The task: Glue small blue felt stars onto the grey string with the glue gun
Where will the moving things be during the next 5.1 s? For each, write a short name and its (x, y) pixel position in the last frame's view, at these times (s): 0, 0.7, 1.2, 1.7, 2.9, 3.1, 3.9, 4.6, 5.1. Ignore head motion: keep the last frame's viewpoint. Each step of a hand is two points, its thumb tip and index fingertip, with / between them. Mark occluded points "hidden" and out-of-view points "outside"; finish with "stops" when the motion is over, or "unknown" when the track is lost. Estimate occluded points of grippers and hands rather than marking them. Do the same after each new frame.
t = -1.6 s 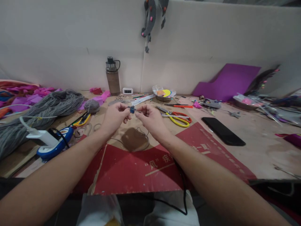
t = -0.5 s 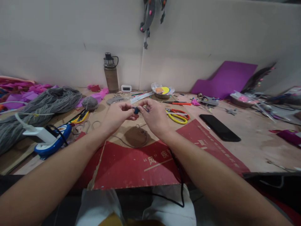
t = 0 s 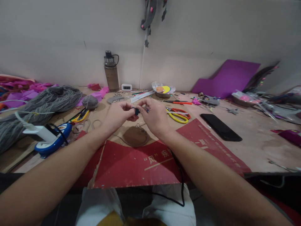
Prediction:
small blue felt star: (137, 112) (137, 111) (134, 108) (135, 109) (133, 107) (132, 106) (118, 95) (114, 94) (116, 98)
grey string: (135, 146) (136, 146) (136, 146) (136, 146) (136, 146) (136, 146) (132, 145) (134, 137) (136, 138)
blue hot glue gun: hidden hidden hidden hidden hidden hidden (151, 112) (148, 103) (146, 95)
left hand: (138, 110)/(136, 110) (139, 109)/(136, 111) (134, 106)/(132, 109) (137, 107)/(135, 109) (133, 105)/(132, 106) (132, 104)/(131, 105) (116, 95)/(114, 95) (112, 94)/(110, 94) (114, 97)/(112, 98)
right hand: (138, 106)/(139, 107) (138, 106)/(138, 108) (137, 110)/(137, 111) (137, 108)/(141, 106) (137, 110)/(137, 108) (135, 111)/(134, 113) unknown

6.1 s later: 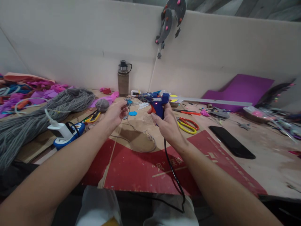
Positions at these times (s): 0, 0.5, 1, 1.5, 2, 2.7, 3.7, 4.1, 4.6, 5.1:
small blue felt star: (130, 102) (129, 102) (131, 103) (132, 104) (133, 104) (133, 104) (131, 102) (133, 102) (145, 108) (144, 111)
grey string: (143, 142) (143, 142) (144, 142) (143, 143) (143, 143) (144, 143) (143, 143) (142, 142) (147, 146) (145, 149)
blue hot glue gun: (159, 102) (158, 102) (156, 104) (153, 105) (152, 106) (153, 105) (159, 115) (161, 118) (168, 119) hidden
left hand: (127, 102)/(125, 103) (126, 102)/(125, 102) (129, 103)/(128, 104) (130, 103)/(129, 104) (133, 102)/(130, 104) (133, 103)/(130, 104) (129, 102)/(128, 103) (132, 102)/(128, 103) (144, 108)/(141, 109) (143, 110)/(142, 110)

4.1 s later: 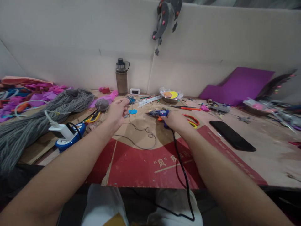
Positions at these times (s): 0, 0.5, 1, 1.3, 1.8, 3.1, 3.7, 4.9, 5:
small blue felt star: (133, 100) (144, 106) (144, 109) (145, 110) (145, 110) (152, 110) (146, 113) (143, 110) (140, 107)
grey string: (143, 140) (148, 144) (147, 146) stops
blue hot glue gun: (161, 115) (168, 115) hidden hidden hidden hidden hidden hidden hidden
left hand: (131, 101)/(128, 102) (143, 106)/(141, 107) (143, 108)/(141, 108) (144, 108)/(142, 109) (144, 108)/(142, 109) (148, 109)/(149, 107) (146, 111)/(145, 113) (143, 108)/(141, 109) (139, 106)/(137, 106)
right hand: (162, 115)/(166, 117) (142, 114)/(148, 105) (149, 110)/(148, 110) (150, 107)/(152, 110) (150, 110)/(150, 110) (153, 109)/(154, 111) (150, 113)/(149, 108) (149, 112)/(148, 110) (148, 114)/(146, 116)

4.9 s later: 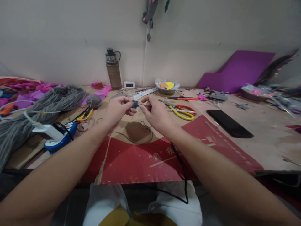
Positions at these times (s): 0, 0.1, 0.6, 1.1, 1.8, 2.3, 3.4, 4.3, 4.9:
small blue felt star: (135, 104) (132, 100) (120, 91) (115, 87) (118, 90) (121, 91) (123, 92) (122, 91) (133, 99)
grey string: (140, 143) (140, 143) (136, 137) (135, 135) (138, 135) (138, 135) (138, 135) (139, 135) (140, 140)
blue hot glue gun: hidden hidden (155, 109) (154, 102) (153, 86) (148, 91) (146, 91) (158, 94) (160, 108)
left hand: (135, 102)/(133, 103) (130, 99)/(129, 100) (119, 91)/(115, 91) (114, 88)/(110, 88) (117, 91)/(113, 91) (120, 91)/(117, 91) (122, 92)/(119, 92) (121, 92)/(117, 91) (132, 100)/(129, 99)
right hand: (142, 105)/(140, 104) (140, 108)/(138, 110) (156, 108)/(161, 110) unknown

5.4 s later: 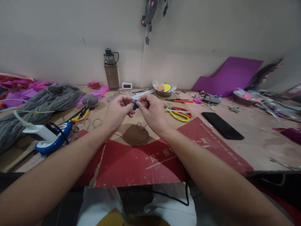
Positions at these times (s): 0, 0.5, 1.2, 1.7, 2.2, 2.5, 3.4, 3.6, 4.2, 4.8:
small blue felt star: (135, 104) (137, 105) (138, 106) (139, 107) (136, 108) (136, 107) (123, 92) (120, 90) (120, 92) (121, 92)
grey string: (138, 144) (138, 144) (138, 144) (137, 143) (137, 144) (137, 144) (136, 135) (137, 133) stops
blue hot glue gun: (158, 110) (158, 110) (158, 110) (158, 110) (158, 110) (158, 110) (158, 110) (157, 103) (157, 87) (146, 93)
left hand: (136, 104)/(132, 102) (137, 104)/(136, 103) (138, 105)/(138, 105) (138, 107)/(140, 104) (136, 108)/(136, 109) (136, 106)/(135, 105) (121, 91)/(119, 91) (118, 89)/(116, 89) (118, 90)/(118, 91) (120, 91)/(119, 92)
right hand: (138, 103)/(139, 104) (141, 102)/(141, 103) (141, 101)/(141, 102) (141, 102)/(140, 103) (140, 106)/(138, 102) (140, 106)/(140, 107) (143, 104)/(144, 110) unknown

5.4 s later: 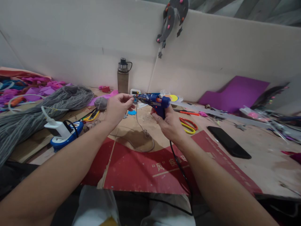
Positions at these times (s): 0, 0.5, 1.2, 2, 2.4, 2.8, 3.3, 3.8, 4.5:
small blue felt star: (135, 100) (135, 100) (134, 99) (139, 104) (143, 107) (145, 109) stops
grey string: (146, 137) (146, 138) (146, 137) (145, 145) (148, 143) (151, 143) stops
blue hot glue gun: (159, 102) (158, 103) (160, 102) (167, 114) (170, 120) hidden hidden hidden hidden
left hand: (134, 98)/(134, 99) (134, 98)/(134, 98) (133, 97)/(133, 98) (138, 103)/(137, 104) (141, 105)/(140, 106) (146, 107)/(145, 107) (147, 109)/(147, 110) (149, 110)/(148, 110) (147, 107)/(144, 109)
right hand: (154, 113)/(153, 105) (153, 113)/(153, 107) (154, 112)/(154, 106) (151, 108)/(157, 110) (142, 112)/(148, 106) (148, 107)/(147, 108) stops

